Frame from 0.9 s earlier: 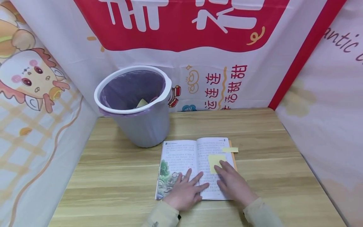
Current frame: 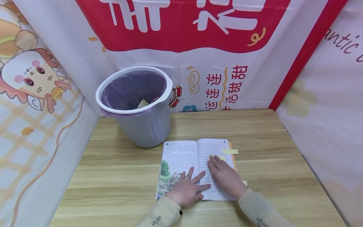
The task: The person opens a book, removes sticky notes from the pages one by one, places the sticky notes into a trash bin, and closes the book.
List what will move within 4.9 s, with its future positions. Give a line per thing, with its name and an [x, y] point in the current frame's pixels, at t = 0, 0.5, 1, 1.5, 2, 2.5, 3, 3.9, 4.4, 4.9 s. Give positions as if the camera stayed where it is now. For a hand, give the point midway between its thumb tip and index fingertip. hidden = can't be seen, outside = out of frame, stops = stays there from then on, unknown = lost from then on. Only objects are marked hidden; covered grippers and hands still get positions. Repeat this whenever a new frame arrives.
square yellow sticky note: [220, 162] [215, 162] [216, 162] [215, 159] [217, 159] [219, 156] [223, 151] [234, 116] [218, 81] [175, 67]
right hand: [208, 167] [212, 165] [215, 165] [216, 162] [218, 160] [220, 155] [225, 149] [236, 115] [219, 83] [176, 68]

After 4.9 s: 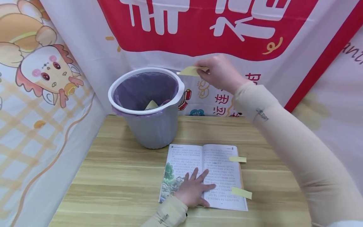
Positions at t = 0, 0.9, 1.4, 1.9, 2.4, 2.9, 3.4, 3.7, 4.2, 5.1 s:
square yellow sticky note: [192, 71] [158, 86] hidden hidden hidden hidden hidden hidden hidden hidden
right hand: [191, 72] [159, 86] [161, 85] [170, 68] [188, 74] [210, 93] [227, 109] [232, 119] [238, 135] [242, 159]

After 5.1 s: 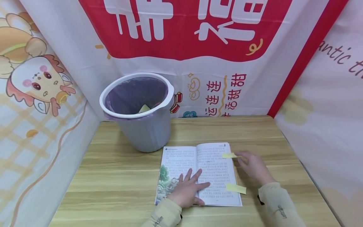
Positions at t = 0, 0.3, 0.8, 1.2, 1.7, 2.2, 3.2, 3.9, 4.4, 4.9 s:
small yellow sticky strip: [230, 155] [230, 155] [229, 156] [228, 157] [227, 156] [228, 157] [228, 156] [229, 155] [234, 148] [236, 135]
right hand: [233, 156] [233, 158] [229, 159] [228, 159] [226, 158] [228, 157] [230, 156] [231, 154] [236, 149] [240, 138]

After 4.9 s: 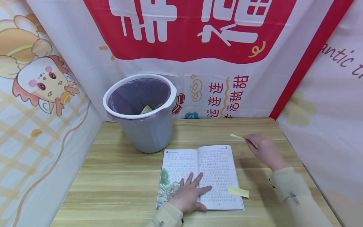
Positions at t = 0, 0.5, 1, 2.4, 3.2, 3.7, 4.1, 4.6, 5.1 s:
small yellow sticky strip: [238, 137] [235, 112] [213, 92] [151, 91] hidden hidden hidden hidden hidden
right hand: [242, 140] [239, 115] [217, 95] [154, 91] [151, 91] [164, 91] [182, 102] [199, 116] [212, 127]

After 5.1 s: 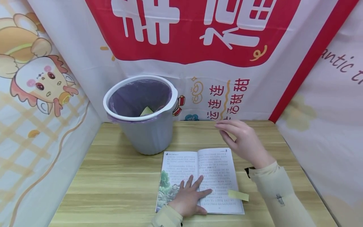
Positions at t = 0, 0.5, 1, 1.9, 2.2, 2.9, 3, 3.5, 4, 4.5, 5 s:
right hand: [214, 130] [223, 143] [230, 155] [237, 177] [236, 182] [235, 189] [235, 190] [236, 194] [237, 194] [239, 194] [240, 192]

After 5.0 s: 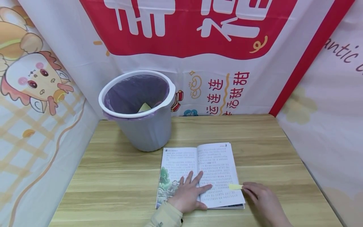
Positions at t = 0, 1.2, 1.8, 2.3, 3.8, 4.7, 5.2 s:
wider yellow sticky strip: [237, 187] [236, 185] [236, 185] [236, 184] [238, 147] [210, 93] [171, 70]
right hand: [240, 188] [241, 187] [241, 186] [241, 185] [243, 151] [214, 96] [175, 71]

